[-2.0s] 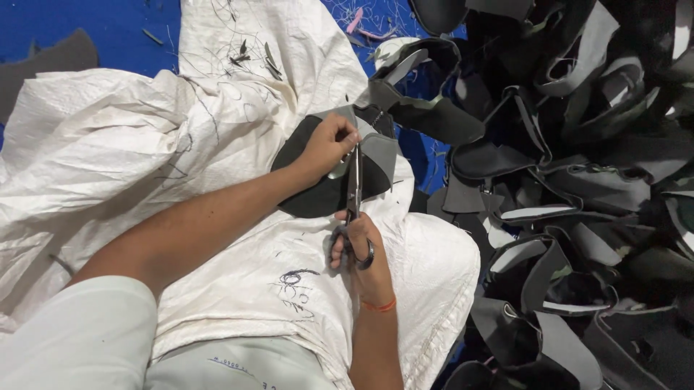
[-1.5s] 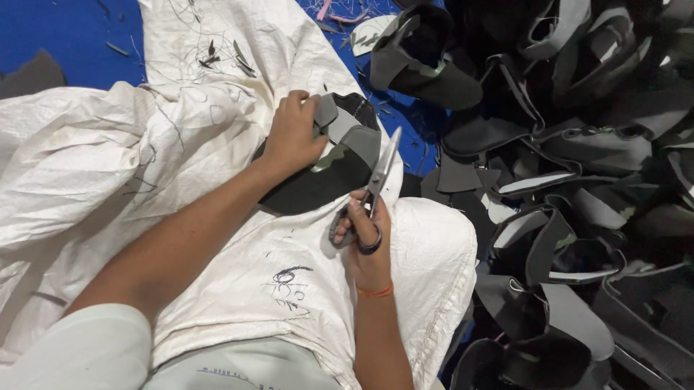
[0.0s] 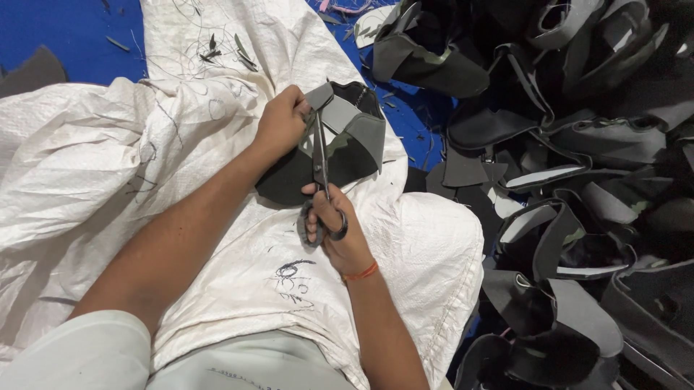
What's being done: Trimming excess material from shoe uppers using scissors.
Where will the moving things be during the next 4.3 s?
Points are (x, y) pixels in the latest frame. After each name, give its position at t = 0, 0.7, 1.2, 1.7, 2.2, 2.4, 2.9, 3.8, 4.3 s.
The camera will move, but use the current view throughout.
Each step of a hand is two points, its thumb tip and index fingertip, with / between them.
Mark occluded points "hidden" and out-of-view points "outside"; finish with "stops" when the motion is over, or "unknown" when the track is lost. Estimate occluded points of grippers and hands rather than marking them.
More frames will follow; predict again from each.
metal scissors: (321, 175) (332, 180) (322, 182) (327, 176) (369, 182) (389, 189) (416, 164) (351, 183) (354, 196)
black and grey shoe upper: (325, 147) (330, 149) (329, 150) (329, 150) (325, 152) (340, 146) (295, 97) (319, 104) (351, 123)
left hand: (307, 103)/(302, 105) (319, 126)/(318, 122) (307, 121)/(307, 115) (309, 121)/(309, 119) (324, 130)/(301, 125) (336, 114)/(339, 115) (248, 76)/(338, 85) (275, 70)/(327, 82) (291, 85)/(341, 63)
right hand: (321, 192)/(305, 193) (338, 194)/(315, 194) (332, 198)/(309, 199) (324, 198)/(311, 196) (344, 195)/(346, 179) (361, 199)/(370, 180) (362, 196)/(387, 153) (340, 227)/(320, 191) (391, 237)/(320, 211)

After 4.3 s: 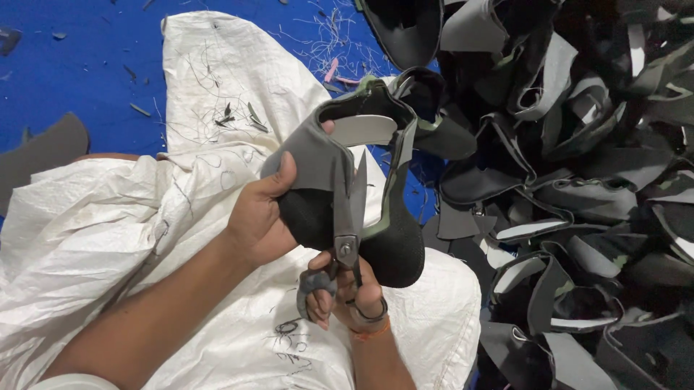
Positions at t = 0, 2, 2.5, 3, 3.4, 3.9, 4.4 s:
metal scissors: (346, 248) (361, 218) (399, 207) (434, 197) (460, 190) (383, 221) (334, 249)
black and grey shoe upper: (342, 184) (329, 189) (326, 200) (329, 170) (347, 185) (263, 106) (250, 103)
left hand: (284, 153)/(331, 127) (290, 142)/(318, 147) (316, 248)/(358, 195) (319, 223)/(338, 189) (304, 208)/(337, 204) (278, 136)/(288, 98) (265, 154)/(285, 113)
right hand: (383, 291)/(313, 263) (338, 244)/(330, 248) unknown

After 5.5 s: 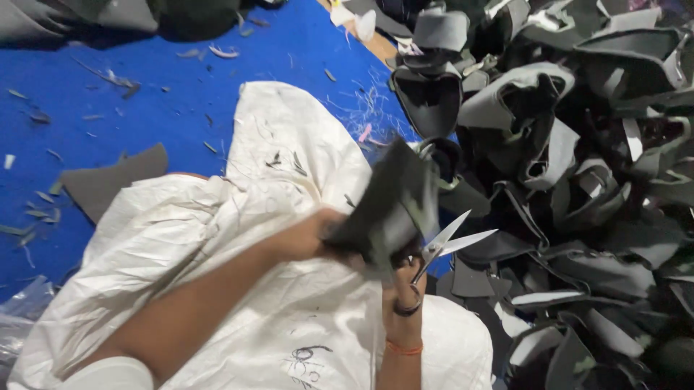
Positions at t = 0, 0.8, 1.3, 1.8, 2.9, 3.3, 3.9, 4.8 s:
metal scissors: (430, 251) (473, 270) (458, 287) (467, 294) (441, 268) (447, 272) (423, 257) (404, 241)
black and grey shoe upper: (388, 206) outside hidden hidden hidden hidden hidden hidden
black and grey shoe upper: (455, 179) (455, 179) (455, 179) (455, 179) (441, 181) (423, 192) (162, 377) (295, 297)
left hand: (349, 260)/(360, 243) outside (491, 181)/(514, 159) (509, 149)/(524, 133) (434, 205)/(438, 197) (434, 205)/(421, 193) (216, 331)/(215, 334) (357, 297)/(355, 279)
right hand: (395, 283)/(401, 263) (435, 267)/(451, 254) (433, 274)/(444, 264) (437, 286)/(442, 274) (414, 257)/(421, 251) (425, 259)/(431, 254) (377, 254)/(398, 239) (370, 257)/(389, 235)

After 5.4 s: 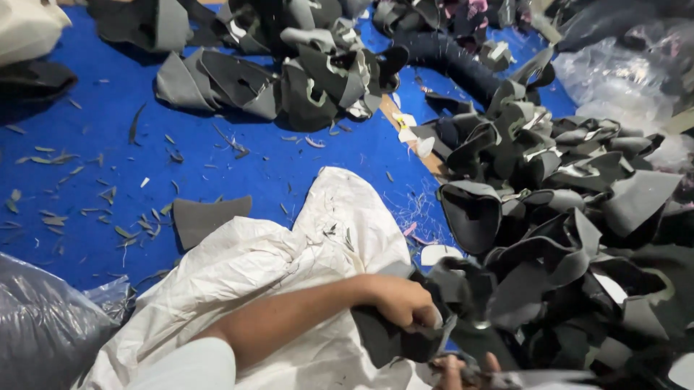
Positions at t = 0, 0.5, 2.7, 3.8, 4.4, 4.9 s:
metal scissors: (486, 378) (466, 350) (413, 379) (405, 356) (403, 349) (451, 384)
black and grey shoe upper: (401, 325) (403, 327) (371, 317) (391, 310) (388, 306) (395, 307)
left hand: (408, 330)/(422, 329) (404, 327)/(443, 303) (394, 321)/(409, 320) (405, 307)/(442, 303) (402, 306)/(438, 302) (409, 316)/(436, 308)
right hand: (449, 359)/(477, 353) (452, 372)/(459, 344) outside/(387, 384) (420, 385)/(381, 362) (415, 375)/(381, 355) (423, 379)/(435, 369)

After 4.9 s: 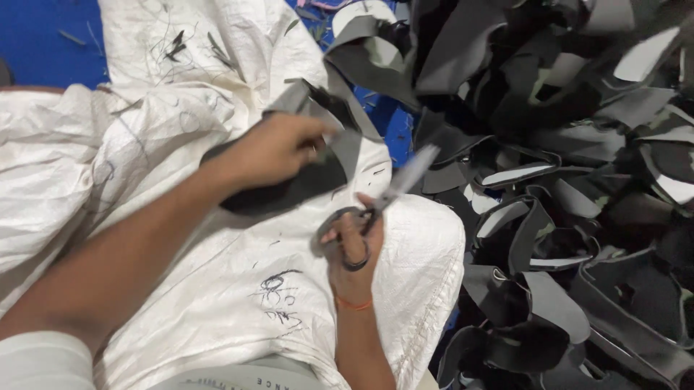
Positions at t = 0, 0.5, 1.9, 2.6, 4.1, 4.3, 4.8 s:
metal scissors: (377, 206) (383, 177) (388, 210) (343, 205) (307, 197) stops
black and grey shoe upper: (287, 157) (288, 184) (282, 189) (280, 189) (263, 185) stops
left hand: (310, 158)/(340, 133) (298, 218)/(315, 218) (299, 136)/(295, 136) (288, 131)/(289, 122) (231, 101)/(223, 89) (243, 111)/(253, 96) (278, 155)/(281, 150)
right hand: (348, 217)/(358, 197) (347, 194)/(364, 182) (367, 239)/(358, 216) (327, 222)/(318, 215) (286, 214)/(289, 201) stops

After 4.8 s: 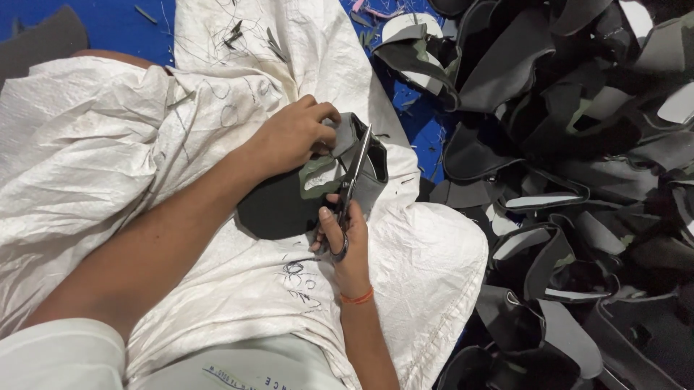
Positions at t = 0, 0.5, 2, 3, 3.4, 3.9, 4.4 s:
metal scissors: (346, 195) (349, 196) (364, 212) (389, 183) (365, 201) (398, 202) (401, 215)
black and grey shoe upper: (311, 182) (312, 181) (317, 172) (351, 122) (338, 117) (362, 99) (397, 132)
left hand: (326, 152)/(330, 147) (312, 147)/(317, 141) (334, 110)/(328, 94) (350, 56)/(372, 79) (342, 69)/(364, 85) (319, 46)/(369, 55) (352, 88)/(410, 110)
right hand: (324, 208)/(325, 199) (327, 209)/(327, 198) (350, 250)/(337, 216) (406, 237)/(351, 182) (371, 242)/(342, 193) (441, 259)/(359, 221) (442, 262)/(363, 236)

